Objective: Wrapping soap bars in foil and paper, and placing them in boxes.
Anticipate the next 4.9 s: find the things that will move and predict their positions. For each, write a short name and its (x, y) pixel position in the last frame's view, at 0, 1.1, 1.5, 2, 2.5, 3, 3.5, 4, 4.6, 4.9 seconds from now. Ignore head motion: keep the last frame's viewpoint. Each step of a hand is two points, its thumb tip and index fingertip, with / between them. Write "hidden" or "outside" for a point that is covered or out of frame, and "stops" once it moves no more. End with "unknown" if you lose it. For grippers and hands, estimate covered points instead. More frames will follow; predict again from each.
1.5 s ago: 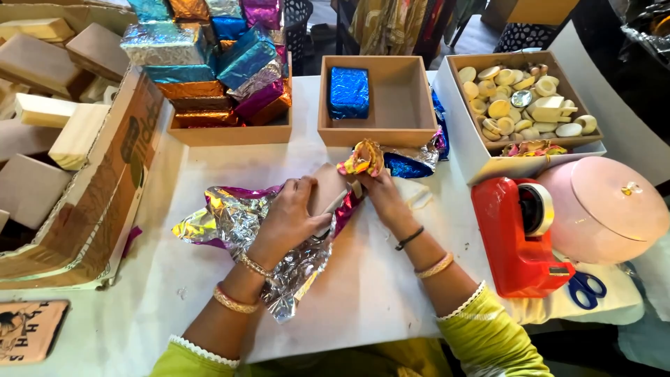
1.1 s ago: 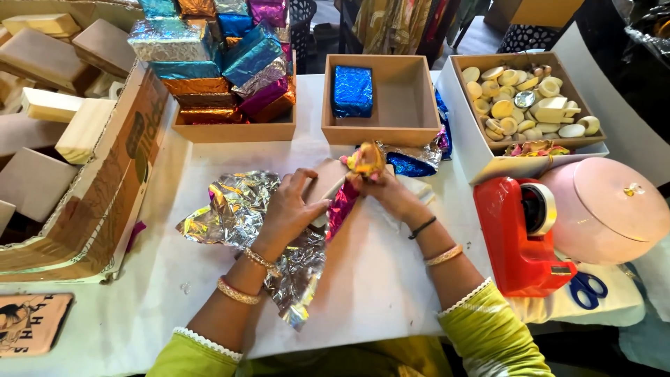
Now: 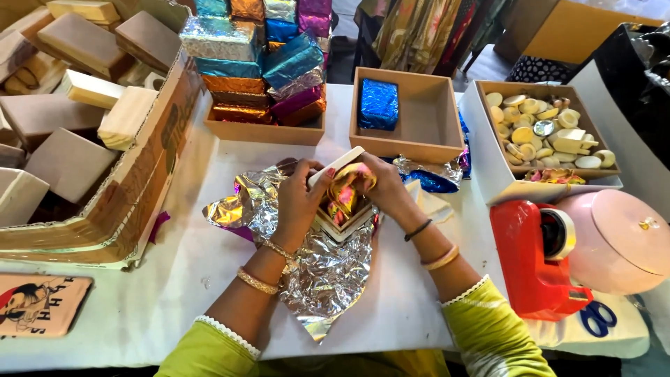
small wooden box with lid: (341, 197) (345, 194) (345, 191) (350, 194) (346, 193) (348, 197) (353, 202) stops
yellow and pink cloth bundle: (348, 191) (353, 205) (358, 201) (361, 196) (356, 201) (354, 202) hidden hidden hidden hidden
small whitish plastic packet: (427, 202) (427, 202) (427, 202) (425, 215) (482, 201) stops
left hand: (331, 171)/(322, 169) (342, 208)/(348, 194) (347, 215)/(346, 203) (342, 218)/(356, 200) (335, 216)/(350, 201) (342, 228)/(345, 221) (351, 223)/(349, 187) (357, 228)/(354, 186) (351, 239)/(358, 193) (351, 239)/(356, 194)
right hand: (352, 187)/(351, 164) (359, 194)/(355, 175) (363, 196)/(357, 191) (413, 214)/(410, 193) (373, 204)/(372, 197) (362, 222)/(360, 190) (375, 230)/(372, 197) (384, 206)/(378, 203) (376, 200)/(383, 196) (372, 202)/(380, 196)

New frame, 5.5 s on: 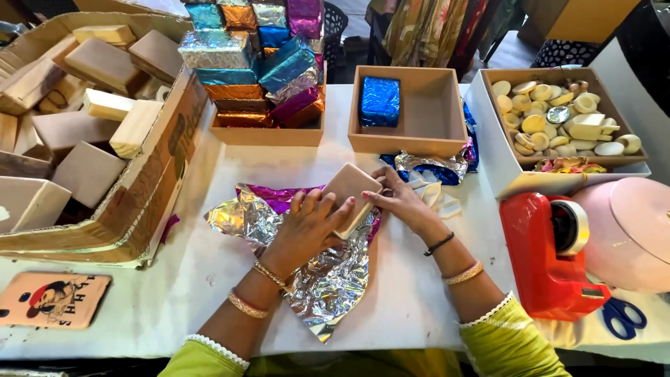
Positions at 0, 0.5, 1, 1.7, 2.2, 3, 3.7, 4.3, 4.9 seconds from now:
small wooden box with lid: (349, 199) (378, 178) (381, 162) (375, 169) (414, 155) (411, 202) stops
silver and magenta foil sheet: (304, 249) (320, 235) (328, 226) (327, 205) (326, 202) (324, 213) (315, 213) stops
blue foil-wrapped block: (380, 102) (380, 102) (380, 102) (380, 102) (380, 102) (380, 102) (379, 99) (379, 121) (351, 187)
left hand: (341, 246)/(353, 200) (350, 248)/(340, 218) (336, 212)/(336, 188) (340, 209)/(319, 169) (334, 213)/(320, 184) (325, 197)/(313, 189) (332, 203)/(324, 192) (326, 169)/(309, 139) (336, 196)/(338, 166)
right hand: (365, 196)/(368, 183) (395, 170)/(406, 156) (385, 179)/(398, 162) (382, 190)/(399, 178) (423, 152)/(444, 139) (417, 172)/(415, 168) (362, 108)/(384, 87) (417, 107)/(395, 106) (375, 192)/(372, 161)

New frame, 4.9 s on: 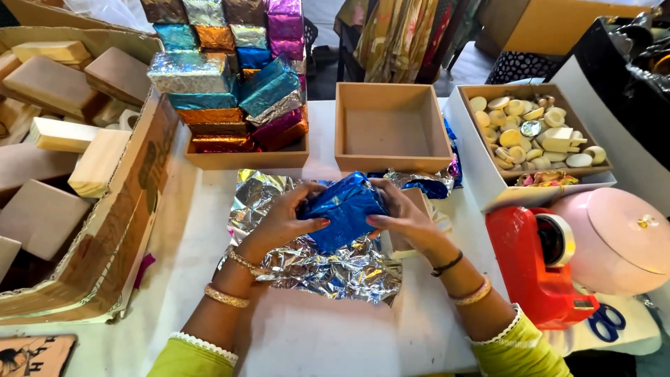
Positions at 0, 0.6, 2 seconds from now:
left hand: (328, 223)/(328, 190) (341, 233)/(341, 197) (344, 228)/(346, 200)
right hand: (371, 217)/(363, 183) (361, 223)/(361, 191) (547, 170)/(536, 173)

